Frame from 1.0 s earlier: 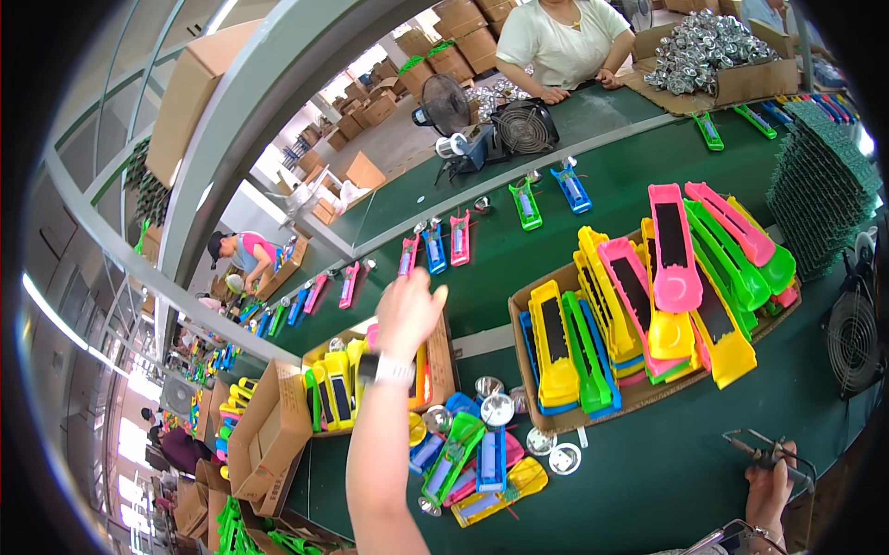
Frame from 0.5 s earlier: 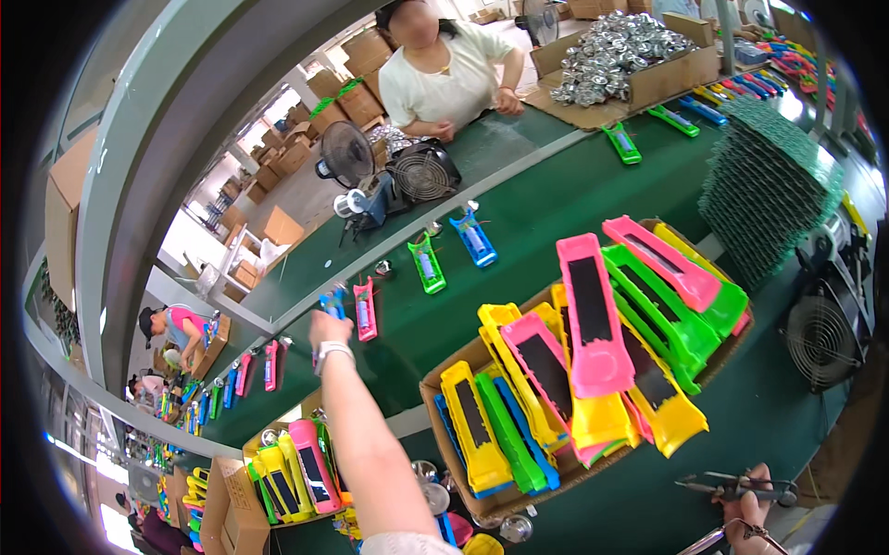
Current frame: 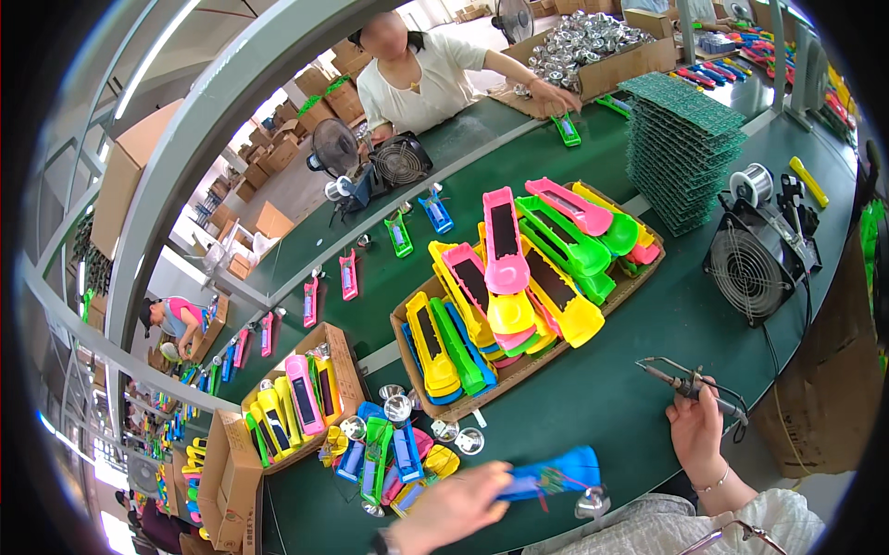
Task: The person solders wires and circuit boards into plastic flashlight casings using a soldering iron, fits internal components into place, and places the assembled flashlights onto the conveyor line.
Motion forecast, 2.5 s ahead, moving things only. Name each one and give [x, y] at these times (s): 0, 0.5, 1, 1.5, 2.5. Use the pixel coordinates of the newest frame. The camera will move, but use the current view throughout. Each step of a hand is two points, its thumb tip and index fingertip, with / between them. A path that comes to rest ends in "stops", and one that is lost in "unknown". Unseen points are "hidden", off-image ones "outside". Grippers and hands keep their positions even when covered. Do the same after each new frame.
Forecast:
soldering iron: [693, 390] [695, 393] [693, 396] [694, 395] [710, 405]
bunch of pink, yellow and green flashlight covers: [471, 283] [471, 283] [478, 305] [475, 321] [580, 388]
left hand: [504, 500]/[504, 472] [445, 288]/[477, 259] [451, 290]/[477, 272] [416, 310]/[444, 294] [551, 433]/[548, 416]
right hand: [712, 387]/[708, 383] [710, 391]/[706, 387] [706, 394]/[703, 390] [709, 397]/[706, 390] [731, 407]/[723, 397]

